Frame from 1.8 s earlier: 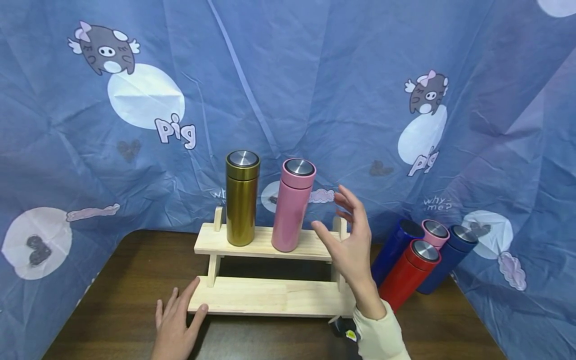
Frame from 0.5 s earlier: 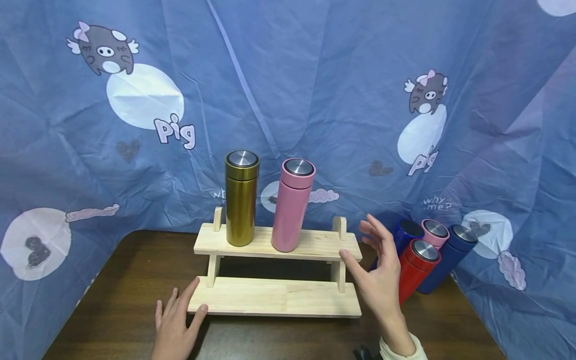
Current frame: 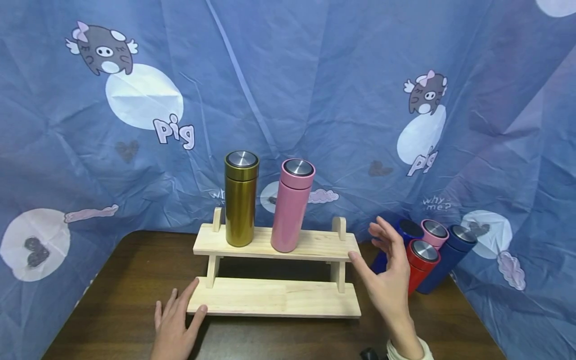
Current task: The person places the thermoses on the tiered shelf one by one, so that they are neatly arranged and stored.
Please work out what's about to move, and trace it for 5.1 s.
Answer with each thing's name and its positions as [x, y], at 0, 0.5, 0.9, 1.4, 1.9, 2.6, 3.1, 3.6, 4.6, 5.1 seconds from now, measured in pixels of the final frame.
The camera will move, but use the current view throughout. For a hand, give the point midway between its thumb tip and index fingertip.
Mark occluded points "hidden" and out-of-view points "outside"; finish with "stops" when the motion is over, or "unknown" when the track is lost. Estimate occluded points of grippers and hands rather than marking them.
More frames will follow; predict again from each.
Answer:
red thermos: [417, 268] [417, 268] [417, 268] [417, 268] [417, 268] [417, 268] [417, 268] [417, 268] [408, 276] [408, 276]
right hand: [357, 232] [384, 229] [402, 230] [418, 233] [429, 239] [420, 246] [413, 250] stops

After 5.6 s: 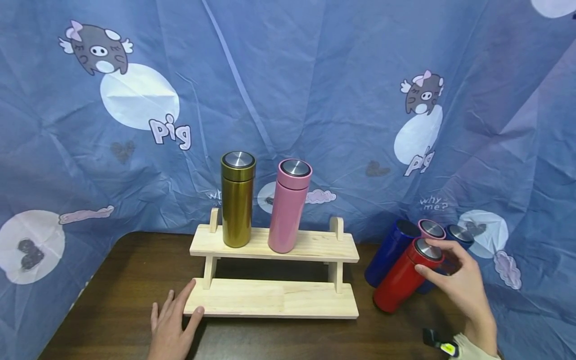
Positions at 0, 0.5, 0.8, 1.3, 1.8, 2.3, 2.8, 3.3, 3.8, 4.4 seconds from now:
red thermos: [407, 276] [407, 270] [407, 267] [404, 267] [399, 266] [387, 256] [373, 237] [357, 224] [344, 214] [337, 212]
right hand: [413, 250] [417, 244] [416, 241] [416, 237] [411, 234] [398, 221] [381, 200] [363, 189] [348, 182] [339, 181]

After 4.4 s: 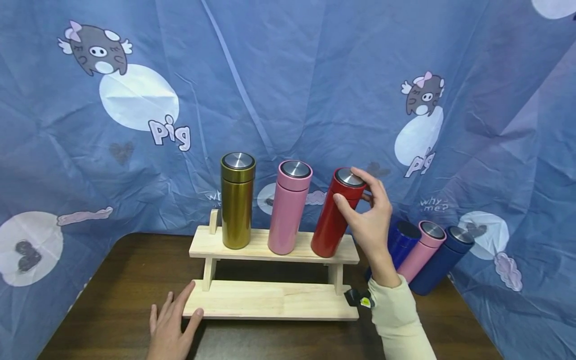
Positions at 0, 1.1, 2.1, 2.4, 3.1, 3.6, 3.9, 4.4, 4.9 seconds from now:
right hand: [339, 182] [342, 181] [379, 202] [390, 210] [420, 220] [440, 223] [453, 226] [463, 231] [456, 235]

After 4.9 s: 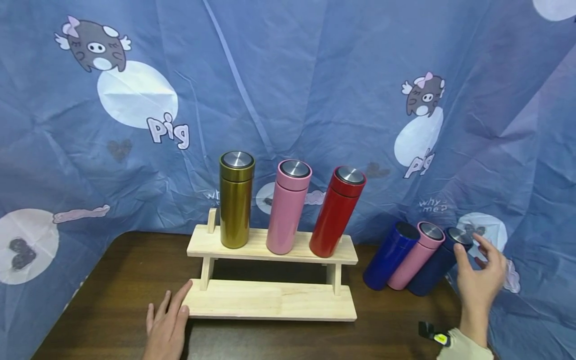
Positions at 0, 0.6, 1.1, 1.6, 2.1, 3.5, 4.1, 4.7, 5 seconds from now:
navy thermos with silver top: [439, 263] [439, 263] [439, 263] [436, 264] [437, 263] [470, 260] [470, 263] [417, 264] [391, 260]
right hand: [455, 237] [449, 238] [448, 239] [446, 241] [444, 241] [487, 239] [494, 238] [449, 231] [425, 230]

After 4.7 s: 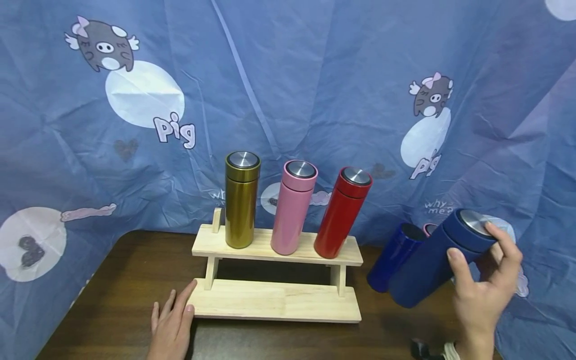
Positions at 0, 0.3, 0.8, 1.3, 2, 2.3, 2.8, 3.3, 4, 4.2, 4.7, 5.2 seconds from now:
navy thermos with silver top: [440, 259] [414, 256] [371, 259] [338, 269] [295, 271] [277, 268] [256, 270] [241, 270] [234, 266] stops
right hand: [457, 233] [432, 232] [388, 236] [348, 244] [301, 245] [282, 244] [258, 247] [244, 246] [236, 244] [234, 244] [235, 245] [244, 249]

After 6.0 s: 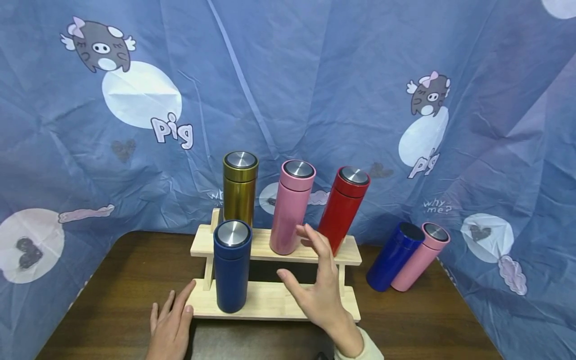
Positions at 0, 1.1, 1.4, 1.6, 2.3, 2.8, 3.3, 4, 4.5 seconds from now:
right hand: [289, 242] [379, 226] [401, 224] [413, 223] [447, 223] [447, 224] [437, 228] [424, 236] [422, 237]

